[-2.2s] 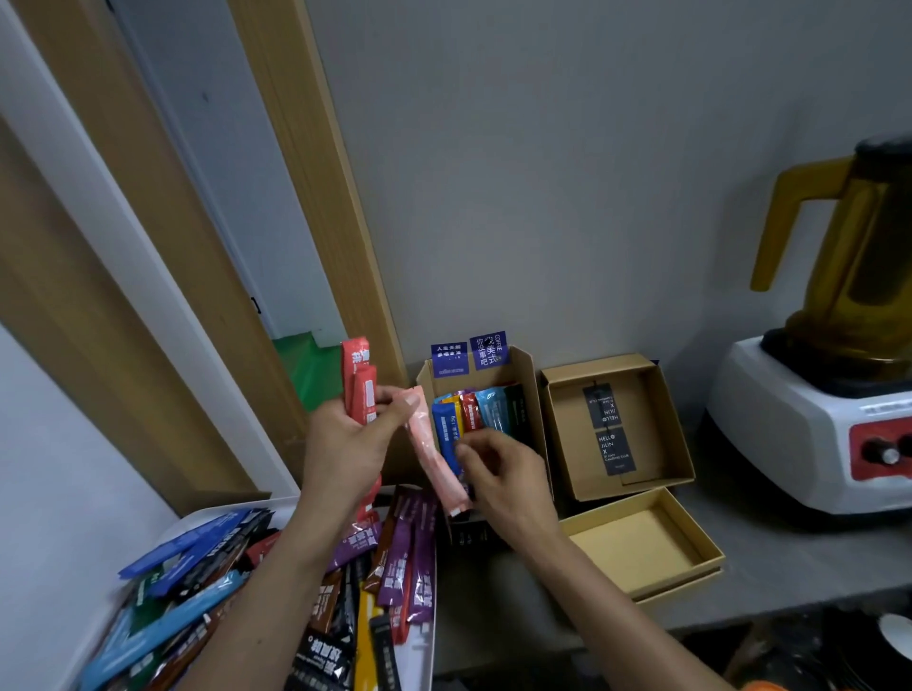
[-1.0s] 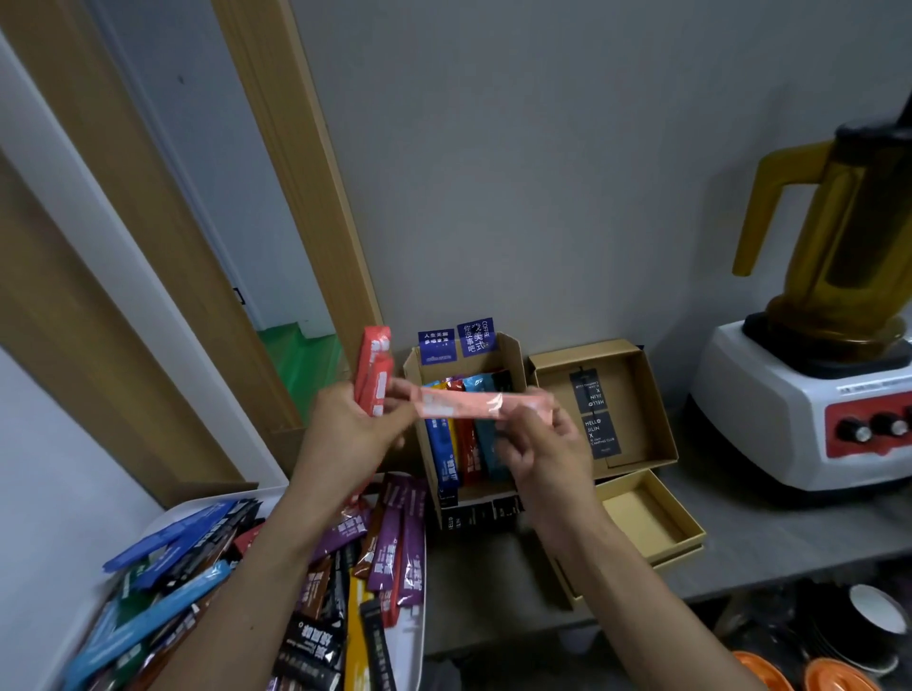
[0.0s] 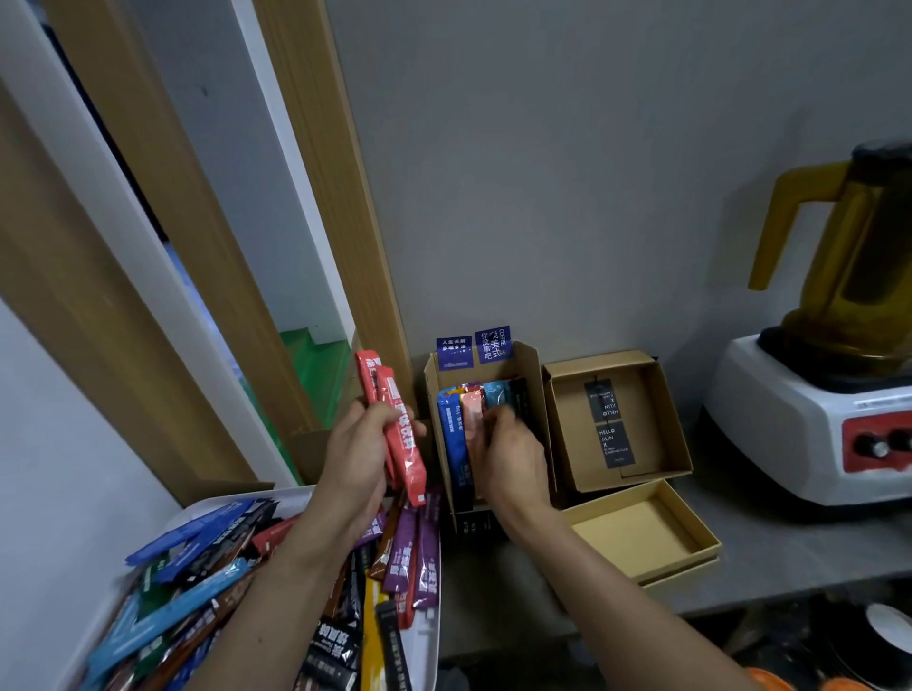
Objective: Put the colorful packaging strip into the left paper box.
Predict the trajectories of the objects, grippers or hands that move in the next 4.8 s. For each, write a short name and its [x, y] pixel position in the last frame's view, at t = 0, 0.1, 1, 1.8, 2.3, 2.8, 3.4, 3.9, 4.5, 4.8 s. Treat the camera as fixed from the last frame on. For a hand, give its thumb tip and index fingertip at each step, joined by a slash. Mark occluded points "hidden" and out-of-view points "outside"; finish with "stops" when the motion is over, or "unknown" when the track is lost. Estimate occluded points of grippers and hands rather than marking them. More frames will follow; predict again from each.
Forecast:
red sachet: [402, 435] [403, 434] [472, 434] [507, 427] [482, 429] [497, 432] stops
red sachet: [375, 402] [374, 401] [409, 413] [413, 422] [395, 445] [427, 425] [490, 430] [514, 434] [513, 418] [511, 416]
left hand: [396, 405]/[397, 390] [398, 406]/[399, 392] [438, 385]/[448, 390] [465, 466]/[448, 449] [400, 413]/[417, 417] [422, 420]/[424, 417] [492, 433]/[483, 423] [506, 391]/[507, 382] [495, 396]/[503, 389] [492, 398]/[510, 383]
right hand: [475, 422]/[486, 418] [475, 433]/[488, 421] [485, 473]/[502, 467] [533, 416]/[543, 398] [482, 413]/[502, 386] [484, 435]/[470, 445] [529, 430]/[530, 421] [531, 482]/[527, 462] [489, 473]/[491, 438] [487, 474]/[490, 442]

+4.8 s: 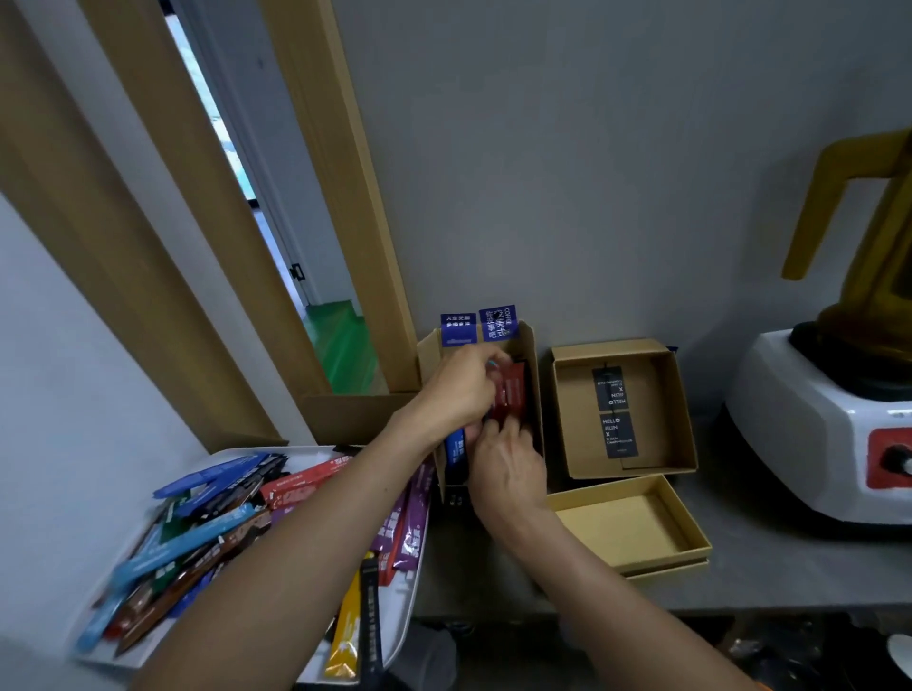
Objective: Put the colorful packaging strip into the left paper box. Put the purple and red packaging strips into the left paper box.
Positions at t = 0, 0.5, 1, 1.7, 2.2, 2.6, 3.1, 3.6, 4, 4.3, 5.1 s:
red sachet: [386, 554] [386, 554] [385, 549] [384, 542] [386, 547] [333, 470] [339, 467] [458, 416] [453, 422] [443, 423] [451, 434]
brown sachet: hidden [367, 502] hidden hidden hidden [312, 433] [341, 430] [468, 403] [466, 394] [449, 414] [467, 416]
purple sachet: [388, 505] [388, 505] [386, 473] [381, 435] [377, 463] [347, 423] [390, 439] [495, 392] [495, 395] [481, 415] [484, 398]
purple sachet: [413, 520] [413, 520] hidden hidden hidden hidden [378, 497] [423, 493] [458, 489] [484, 487] [485, 442]
brown sachet: hidden hidden hidden hidden hidden hidden [275, 438] [363, 414] [361, 410] [399, 373] [381, 368]
purple sachet: [308, 507] [308, 507] [319, 492] [303, 472] [231, 453] [259, 493] [214, 449] [316, 416] [323, 413] [364, 375] [349, 366]
red sachet: [301, 493] [309, 487] [316, 483] [301, 465] [225, 446] hidden hidden hidden hidden hidden hidden
dark red sachet: [304, 477] hidden hidden [342, 450] [279, 430] [282, 409] [286, 379] [341, 351] [334, 345] [379, 325] [352, 325]
left hand: [488, 375]/[510, 363] [348, 466]/[345, 455] [335, 513]/[335, 464] [316, 490]/[314, 476] [257, 472]/[247, 475] [284, 513]/[257, 512] [305, 426]/[292, 443] [383, 384]/[378, 399] [385, 390]/[378, 399] [428, 363]/[416, 353] [403, 357]/[390, 370]
right hand: [479, 450]/[486, 420] [408, 490]/[418, 485] [385, 490]/[416, 474] [366, 465]/[396, 438] [384, 501]/[400, 473] [323, 447]/[345, 441] [333, 474]/[360, 440] [463, 425]/[488, 396] [453, 427]/[485, 398] [427, 463]/[447, 436] [481, 418]/[500, 410]

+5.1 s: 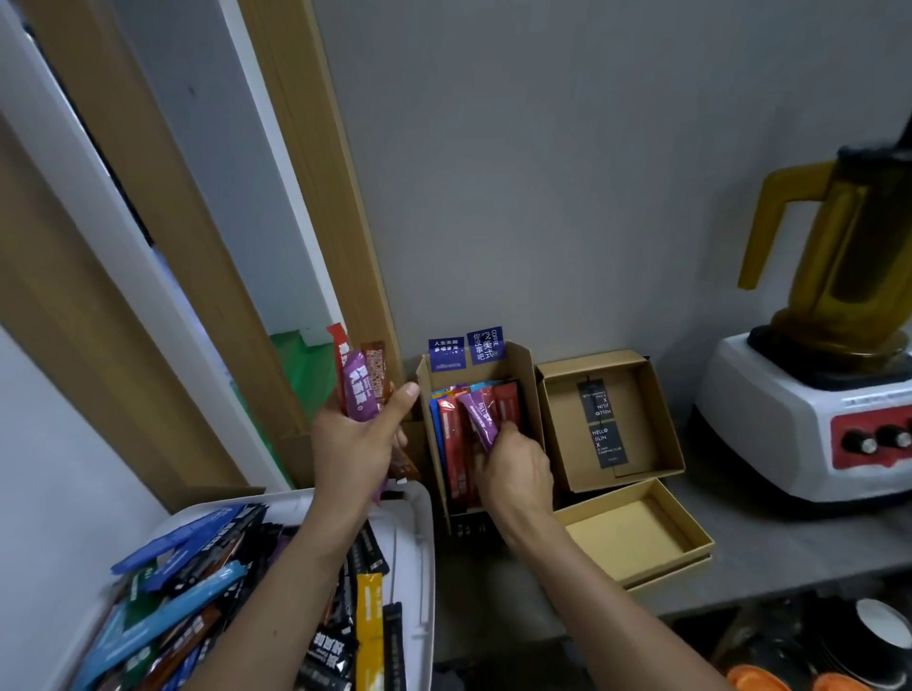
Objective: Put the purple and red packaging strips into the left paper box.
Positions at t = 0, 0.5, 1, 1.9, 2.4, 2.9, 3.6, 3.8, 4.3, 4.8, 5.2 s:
purple sachet: [480, 422] [486, 424] [505, 423] stops
purple sachet: [495, 468] [491, 443] [496, 442] [532, 494] [533, 495] [524, 473] [509, 445] [487, 436] [499, 420] [502, 423] [507, 426]
brown sachet: [383, 402] [431, 410] [447, 399] [468, 414] [479, 422] [473, 404] [477, 399] [459, 397] [438, 420] [506, 406] [484, 413]
purple sachet: [362, 403] [420, 404] [426, 399] [492, 366] [444, 396] [422, 400] [437, 384] [409, 380] [393, 411] [421, 398] [410, 395]
dark red sachet: [341, 359] [411, 368] [415, 357] [492, 339] [441, 360] [422, 339] [430, 343] [397, 335] [386, 331] [421, 328] [411, 324]
left hand: [407, 388]/[392, 403] [471, 416]/[449, 399] [482, 406]/[452, 393] [498, 391]/[486, 377] [485, 423]/[469, 402] [478, 403]/[466, 402] [475, 384]/[454, 381] [452, 360]/[440, 388] [423, 369]/[428, 389] [464, 372]/[455, 376] [439, 362]/[435, 376]
right hand: [479, 442]/[497, 432] [461, 453]/[487, 421] [482, 459]/[495, 426] [469, 481]/[493, 455] [493, 475]/[484, 441] [497, 456]/[482, 465] [488, 481]/[497, 471] [473, 468]/[487, 441] [470, 468]/[478, 445] [492, 453]/[513, 451] [481, 476]/[485, 461]

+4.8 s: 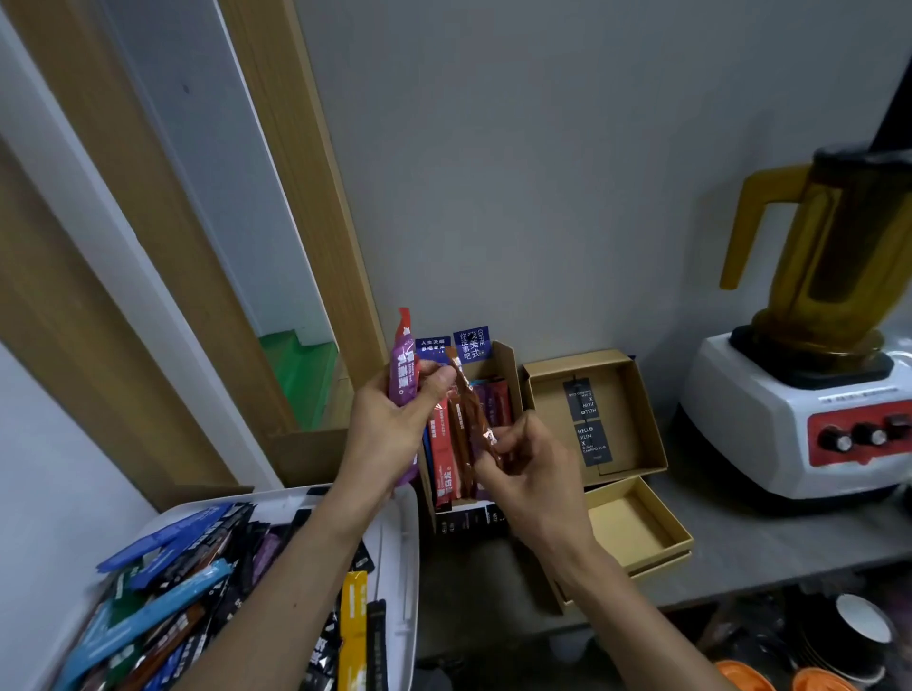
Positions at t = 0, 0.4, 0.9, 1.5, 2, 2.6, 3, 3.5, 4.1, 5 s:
brown sachet: [473, 403] [454, 410] [511, 417] [450, 432] [474, 450] stops
purple sachet: [403, 396] [394, 393] [374, 383] [358, 427] [399, 419] [456, 422] [507, 411] [500, 426] [496, 423] [479, 412]
red sachet: hidden hidden hidden [358, 441] [408, 439] [394, 379] [423, 423] [464, 378] [478, 376] [449, 415]
dark red sachet: [403, 328] [395, 323] [381, 335] [348, 347] [406, 369] [388, 350] [427, 400] [472, 346] [482, 357] [418, 371]
left hand: [446, 371]/[438, 375] [422, 361]/[419, 375] [417, 387]/[410, 388] [389, 370]/[388, 402] [386, 373]/[427, 389] [424, 362]/[418, 381] [461, 449]/[448, 437] [513, 396]/[497, 376] [496, 386]/[496, 386] [437, 361]/[459, 361]
right hand: [473, 451]/[494, 449] [462, 473]/[467, 459] [519, 395]/[538, 374] [440, 472]/[449, 448] [419, 477]/[421, 473] [479, 478]/[480, 475] [535, 401]/[540, 386] [505, 419]/[531, 390] [449, 501]/[450, 458] [491, 429]/[470, 444]

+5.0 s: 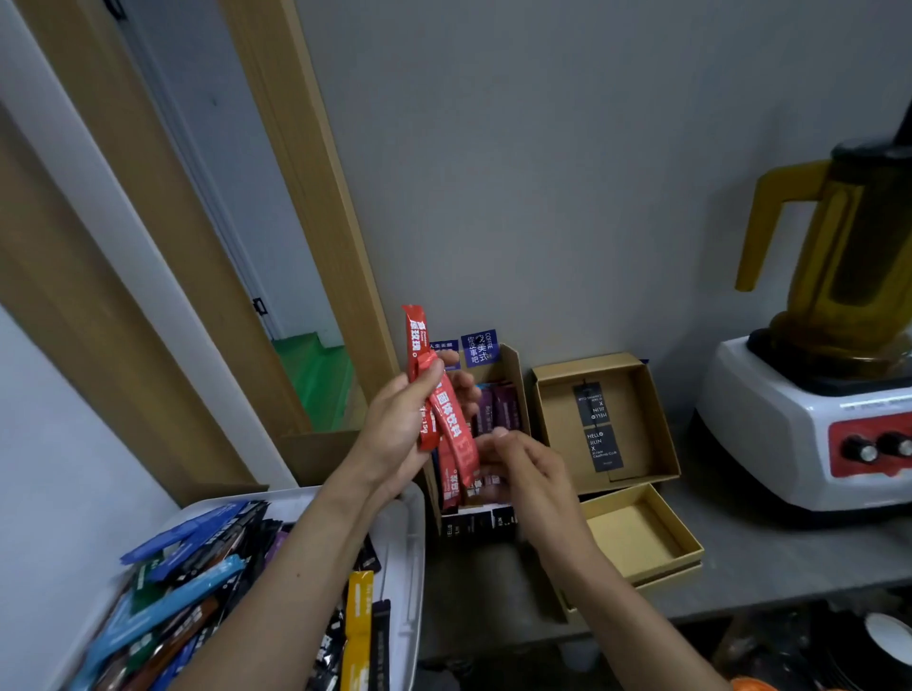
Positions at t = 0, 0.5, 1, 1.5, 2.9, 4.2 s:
red sachet: [450, 419] [478, 431] [458, 425] [484, 425] [432, 452] [432, 452]
dark red sachet: [420, 375] [409, 358] [388, 356] [398, 417] [419, 407] [457, 449]
left hand: [439, 365]/[461, 366] [439, 359]/[439, 379] [415, 368]/[419, 358] [423, 450]/[422, 441] [414, 413]/[413, 401] [426, 472]/[411, 493]
right hand: [492, 433]/[472, 448] [485, 471]/[499, 462] [483, 477]/[502, 454] [508, 426]/[515, 410] [442, 461]/[451, 452] [452, 427]/[466, 404]

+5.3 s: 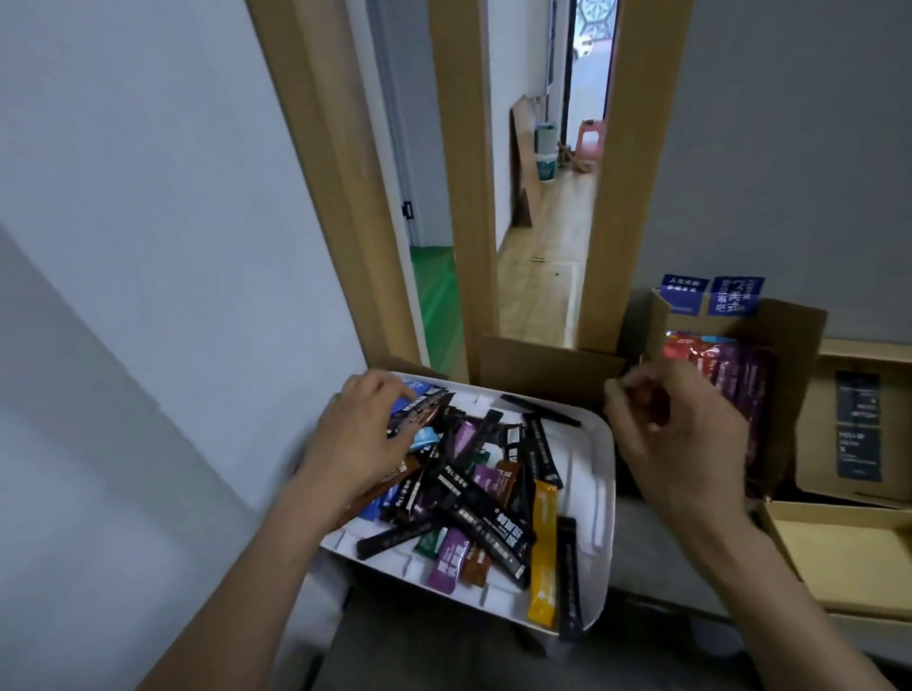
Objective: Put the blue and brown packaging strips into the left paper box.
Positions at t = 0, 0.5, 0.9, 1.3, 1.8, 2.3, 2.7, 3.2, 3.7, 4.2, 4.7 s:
light blue sachet: hidden [358, 455] [451, 356] [403, 380] [405, 406] [474, 358] [471, 413] [515, 412] [795, 426] [755, 395] [734, 408]
bunch of dark blue sachets: [406, 395] [395, 396] [387, 381] [337, 376] [337, 399] [383, 446] [380, 415] [371, 424] [584, 312] [654, 278] [623, 308]
green sachet: hidden [352, 456] [352, 456] [352, 456] [342, 457] [358, 434] [372, 413] [392, 384] [606, 305] [677, 262] [646, 291]
brown sachet: hidden [362, 493] [362, 493] [362, 493] [362, 493] [359, 497] [375, 476] [397, 447] [585, 390] [648, 367] [623, 382]
brown sachet: hidden hidden hidden hidden [392, 439] [445, 374] [466, 429] [489, 426] [697, 425] [696, 398] [674, 405]
bunch of black sachets: [484, 506] [484, 506] [484, 506] [484, 506] [484, 506] [484, 506] [482, 504] [499, 463] [646, 435] [658, 397] [642, 408]
left hand: [415, 422]/[410, 403] [400, 399]/[382, 403] [378, 385]/[374, 389] [366, 389]/[343, 414] [364, 425]/[346, 430] [393, 496]/[372, 470] [408, 429]/[390, 442] [439, 415]/[414, 426] [641, 360]/[610, 355] [696, 312]/[672, 314] [665, 340]/[637, 342]
right hand: [613, 391]/[629, 387] [409, 449]/[405, 436] [477, 377]/[479, 364] [417, 419]/[414, 392] [425, 418]/[423, 401] [473, 388]/[485, 376] [466, 455]/[494, 448] [479, 454]/[507, 454] [654, 465]/[679, 440] [704, 425]/[729, 407] [664, 429]/[679, 414]

